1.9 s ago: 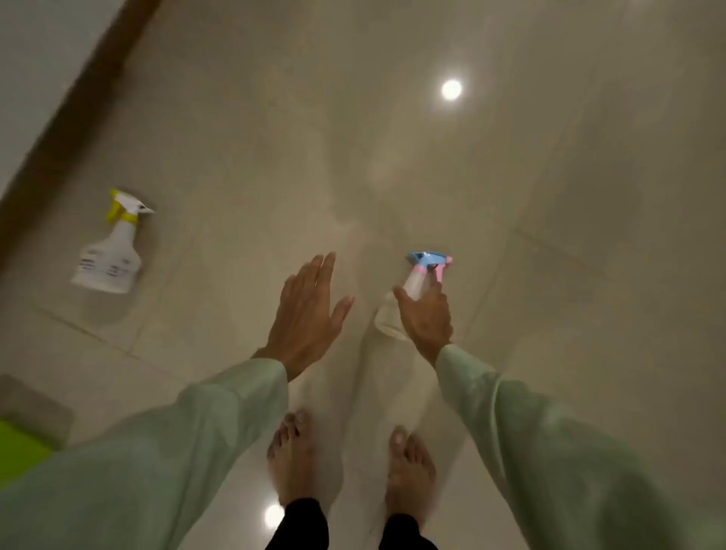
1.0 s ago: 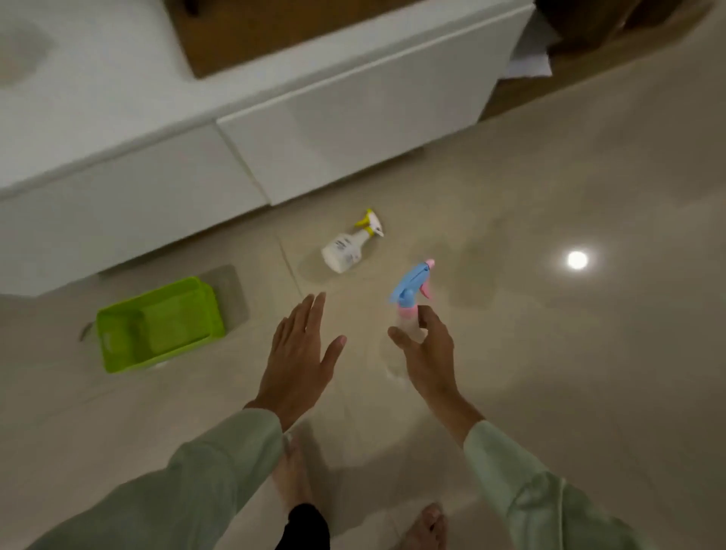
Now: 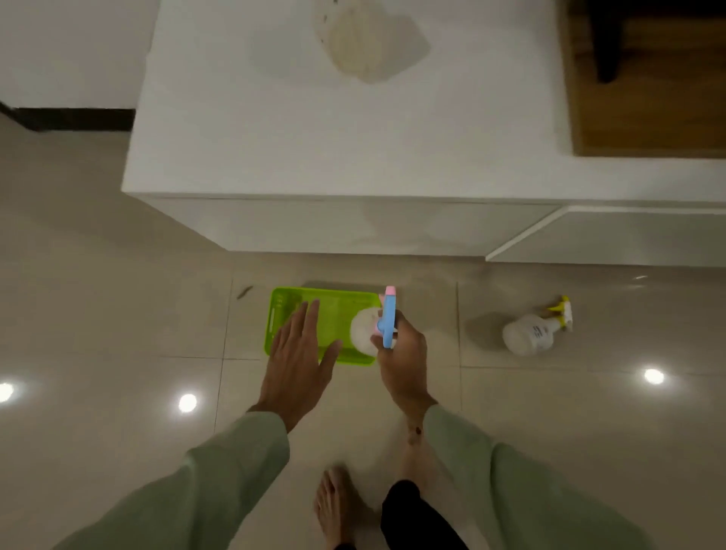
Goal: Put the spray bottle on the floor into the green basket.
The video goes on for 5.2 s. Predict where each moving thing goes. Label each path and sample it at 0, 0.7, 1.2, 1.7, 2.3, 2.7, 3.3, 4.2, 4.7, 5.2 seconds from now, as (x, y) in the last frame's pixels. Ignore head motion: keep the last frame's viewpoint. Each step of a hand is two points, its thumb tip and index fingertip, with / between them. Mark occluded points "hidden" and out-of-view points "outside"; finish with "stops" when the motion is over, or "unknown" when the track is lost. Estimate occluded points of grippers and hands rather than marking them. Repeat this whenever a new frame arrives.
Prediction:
spray bottle with blue and pink trigger: (374, 329) (346, 313) (351, 310) stops
spray bottle with yellow and white trigger: (535, 332) (535, 332) (535, 332) (535, 332) (533, 336) (484, 341) (302, 311) stops
left hand: (337, 340)/(312, 301) (317, 310)/(302, 282) (401, 312)/(391, 274) (528, 332)/(517, 298) (509, 329)/(498, 298) (443, 339)/(422, 302) (261, 310)/(245, 277) (247, 311)/(234, 284) (121, 146)/(81, 73) outside
right hand: (374, 337)/(376, 318) (352, 327)/(354, 305) (451, 326)/(485, 305) (558, 328)/(582, 328) (538, 322)/(544, 320) (496, 320)/(494, 314) (294, 316)/(306, 301) (287, 329)/(305, 296) (242, 167)/(262, 89) outside

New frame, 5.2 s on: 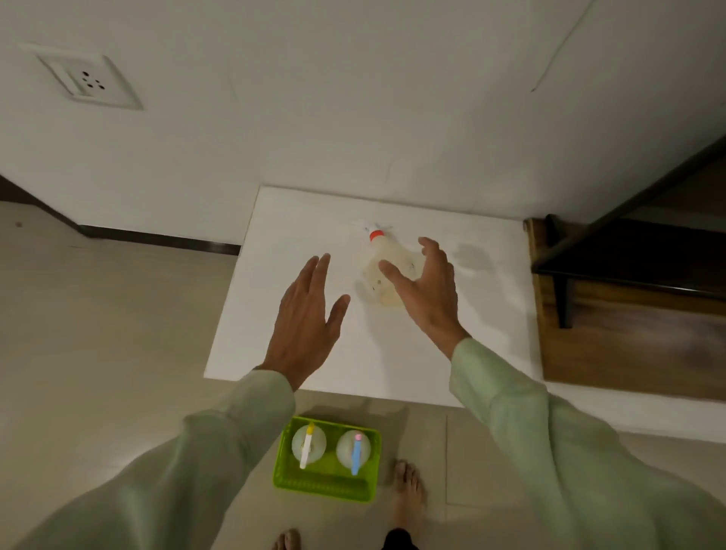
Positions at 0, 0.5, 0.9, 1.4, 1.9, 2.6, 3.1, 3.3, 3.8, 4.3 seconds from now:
spray bottle with yellow and white trigger: (307, 443) (307, 443) (307, 443) (307, 443) (307, 443) (307, 443) (309, 447) (308, 449) (304, 458) (296, 475)
spray bottle with red collar and white trigger: (387, 263) (382, 276) (381, 328) (325, 498) (323, 484) (324, 477) stops
left hand: (346, 294)/(326, 254) (350, 270)/(333, 239) (316, 332)/(304, 294) (264, 482)/(263, 437) (284, 484)/(285, 450) (300, 464)/(295, 437) (312, 447)/(300, 444) (307, 444)/(298, 447) (308, 445)/(295, 449) (296, 454)/(287, 460)
right hand: (384, 264)/(418, 240) (367, 258)/(378, 262) (377, 295)/(385, 293) (327, 495)/(341, 484) (320, 489)/(323, 483) (306, 487)/(335, 467) (357, 452)/(368, 445) (358, 449)/(367, 448) (350, 453)/(371, 449) (320, 479)/(329, 478)

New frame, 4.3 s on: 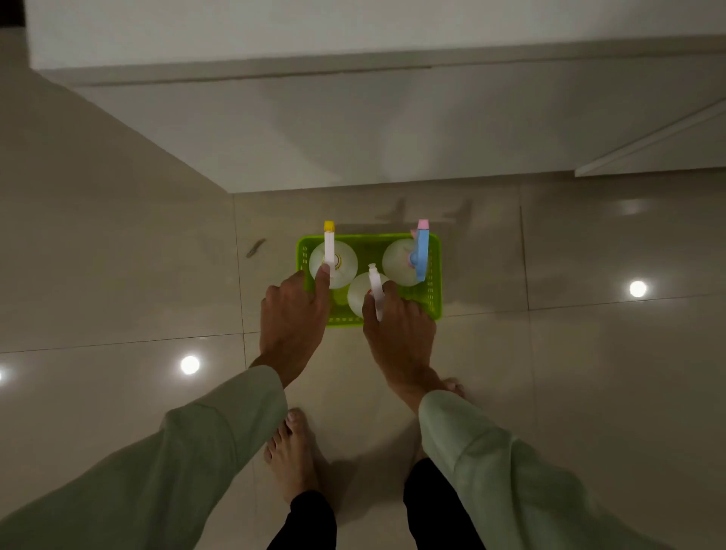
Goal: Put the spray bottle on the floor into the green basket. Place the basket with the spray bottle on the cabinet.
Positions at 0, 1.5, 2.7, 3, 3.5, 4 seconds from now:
spray bottle with red collar and white trigger: (369, 294) outside stops
green plastic basket: (369, 278) (369, 279) (471, 288) (562, 71) outside outside
left hand: (325, 265)/(313, 281) (318, 294)/(287, 269) (226, 372)/(238, 303) (146, 230)/(182, 133) outside outside
right hand: (368, 298)/(382, 295) (423, 294)/(440, 278) (705, 332)/(674, 289) outside outside outside

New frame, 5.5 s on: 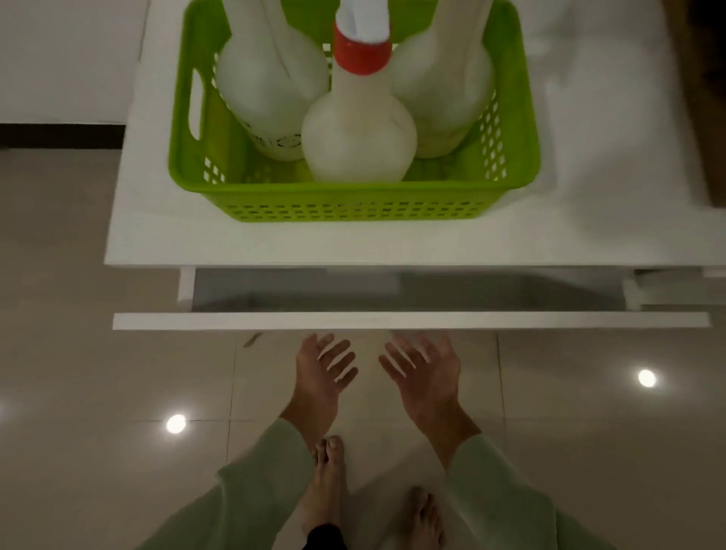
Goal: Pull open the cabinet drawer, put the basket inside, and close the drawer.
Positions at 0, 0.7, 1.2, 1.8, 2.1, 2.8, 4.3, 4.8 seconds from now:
green plastic basket: (356, 119) (356, 119) (356, 119) (356, 119) (356, 119) (363, 194) (400, 409) (417, 447)
white cabinet drawer: (411, 320) (414, 399) (417, 509) outside stops
left hand: (322, 336)/(341, 336) (366, 417)/(365, 385) (362, 544)/(360, 504) (327, 409)/(308, 355) (205, 131)/(136, 102) (148, 251)/(171, 194) (312, 417)/(311, 402) (311, 453)/(294, 407)
right hand: (437, 333)/(408, 333) (441, 420)/(428, 391) (449, 539)/(429, 495) (449, 403)/(456, 368) (508, 136)/(543, 128) (566, 263)/(523, 192) (478, 406)/(483, 407) (504, 458)/(500, 418)

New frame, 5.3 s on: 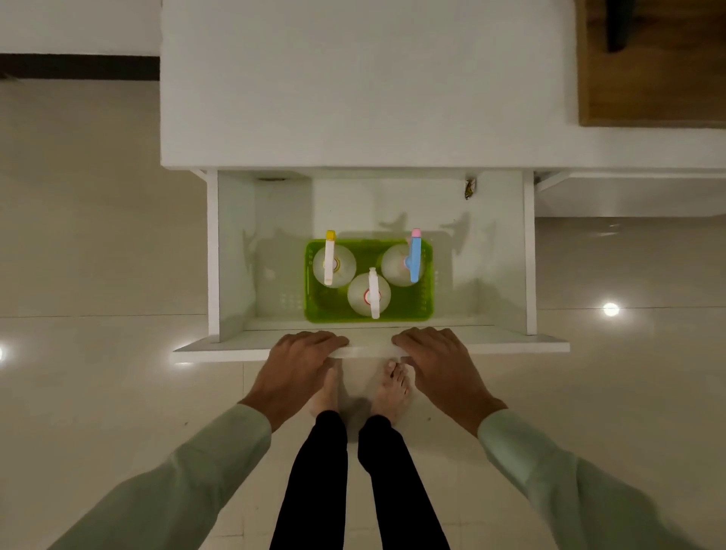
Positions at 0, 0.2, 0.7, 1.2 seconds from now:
white cabinet drawer: (372, 348) (371, 334) (369, 251) (371, 179)
left hand: (331, 359)/(346, 338) (332, 349)/(345, 328) (333, 257)/(335, 191) (323, 188)/(337, 156)
right hand: (414, 367)/(402, 351) (420, 353)/(402, 334) (423, 256)/(404, 195) (418, 187)/(409, 140)

